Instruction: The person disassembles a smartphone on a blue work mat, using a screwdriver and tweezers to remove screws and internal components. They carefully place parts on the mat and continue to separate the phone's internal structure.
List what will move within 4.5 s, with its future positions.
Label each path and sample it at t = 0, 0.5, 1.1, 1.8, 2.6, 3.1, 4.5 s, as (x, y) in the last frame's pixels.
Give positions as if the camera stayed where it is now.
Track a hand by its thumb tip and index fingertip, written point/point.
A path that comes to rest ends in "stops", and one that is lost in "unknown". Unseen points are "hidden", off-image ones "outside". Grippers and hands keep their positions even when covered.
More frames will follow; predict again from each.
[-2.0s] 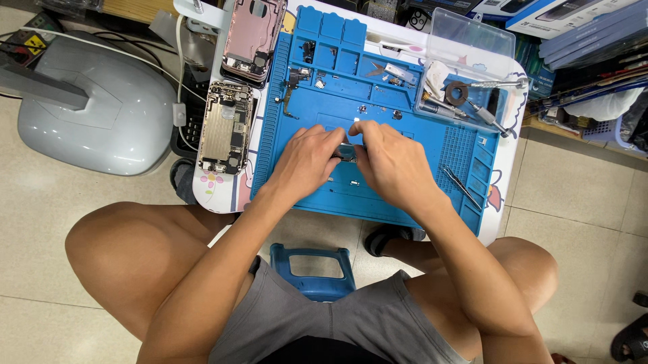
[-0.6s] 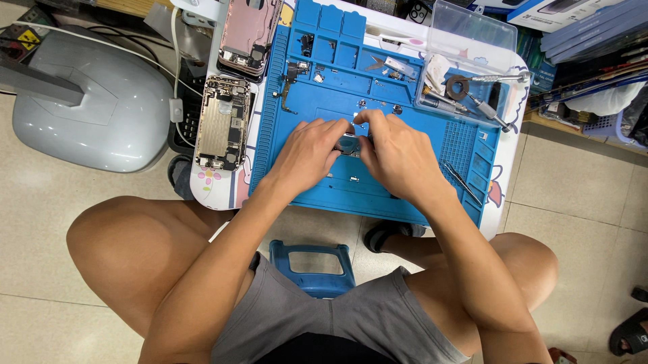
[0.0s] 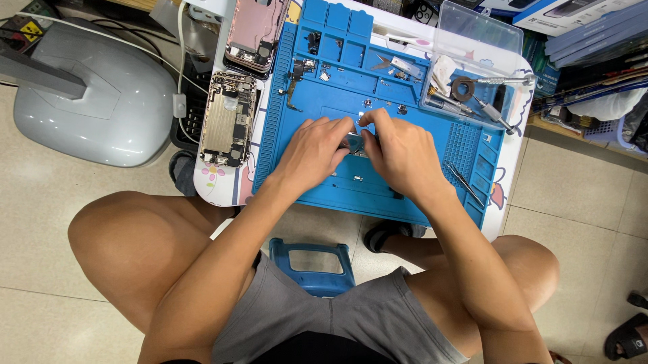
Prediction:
right hand: (370, 131)/(367, 124) (370, 129)/(369, 124) (369, 132)/(367, 131) (370, 139)/(366, 132) (365, 138)/(362, 130) (365, 139)/(363, 131) (370, 146)/(368, 139)

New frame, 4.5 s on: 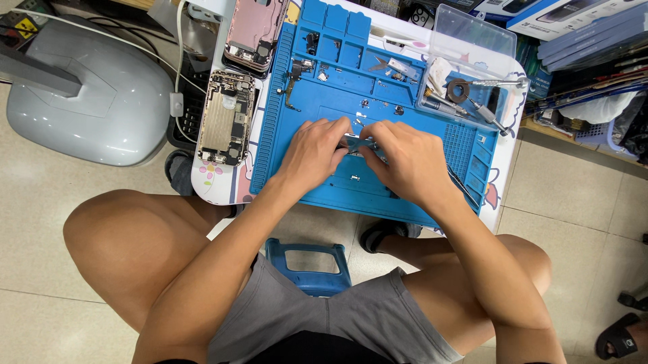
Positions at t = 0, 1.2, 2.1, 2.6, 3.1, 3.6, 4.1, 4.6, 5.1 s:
opened white smartphone: (354, 144) (373, 148) (371, 148) (372, 148) (360, 147) (349, 147) (341, 144) stops
precision screwdriver: (369, 144) (380, 171) (389, 178) (395, 181) (392, 158) (372, 137) (367, 137) (356, 138) hidden
left hand: (342, 151)/(346, 139) (343, 151)/(345, 140) (343, 151)/(345, 140) (330, 149)/(346, 142) (323, 152)/(349, 140) (323, 152)/(345, 143) (324, 152)/(344, 129) (323, 148)/(339, 137) (324, 146)/(335, 136)
right hand: (367, 146)/(366, 138) (382, 171)/(380, 172) (382, 177)/(370, 171) (386, 180)/(388, 169) (371, 157)/(368, 158) (352, 132)/(362, 138) (348, 133)/(358, 140) (345, 134)/(345, 131) (341, 136)/(331, 124)

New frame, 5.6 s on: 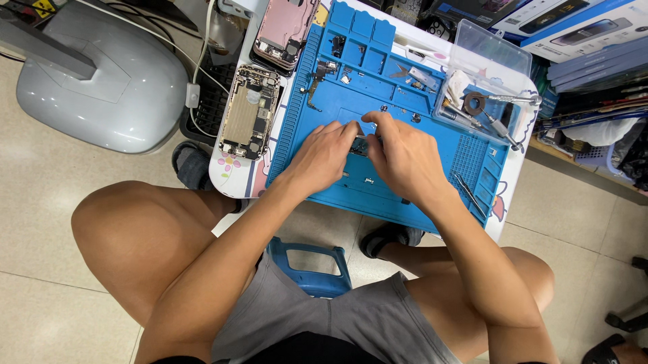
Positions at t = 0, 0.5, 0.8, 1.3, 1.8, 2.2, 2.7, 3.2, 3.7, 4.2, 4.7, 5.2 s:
opened white smartphone: (360, 147) (358, 146) (357, 144) (358, 145) (359, 145) (358, 145) (358, 145) (361, 145) (378, 150) (385, 150) stops
precision screwdriver: hidden hidden hidden (373, 140) (375, 141) (373, 141) (374, 141) (376, 143) (420, 160) (425, 183) (419, 179) (402, 175)
right hand: (374, 136)/(366, 120) (368, 128)/(368, 118) (370, 129)/(369, 123) (366, 134)/(363, 126) (368, 137)/(365, 130) (365, 142)/(366, 133) (368, 143)/(370, 135) (373, 147)/(369, 136) (405, 157)/(408, 158) (415, 184)/(425, 176) (415, 178)/(409, 170) (402, 178)/(402, 175)

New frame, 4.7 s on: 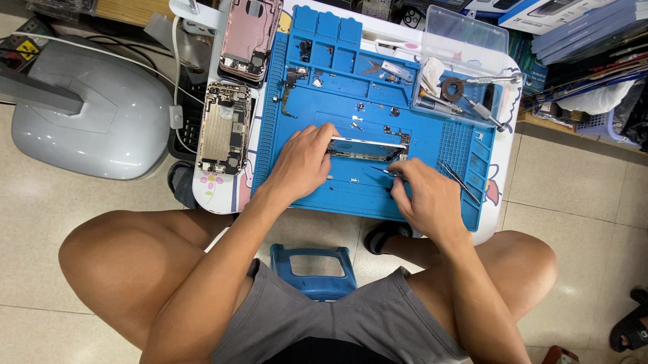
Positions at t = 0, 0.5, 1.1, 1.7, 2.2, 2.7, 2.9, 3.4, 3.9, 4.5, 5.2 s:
opened white smartphone: (364, 150) (364, 150) (364, 150) (364, 150) (360, 150) (348, 149) (347, 149) (338, 149) stops
precision screwdriver: (399, 176) (383, 173) hidden hidden (392, 170) (371, 149) (369, 137) (357, 142) (357, 141) hidden hidden
right hand: (395, 176)/(388, 168) (384, 176)/(383, 173) (383, 178)/(374, 172) (383, 181)/(375, 177) (387, 173)/(384, 163) (355, 156)/(356, 155) (353, 136)/(353, 142) (342, 142)/(345, 145) (343, 139)/(345, 144) (340, 128)/(341, 126) (340, 132)/(331, 124)

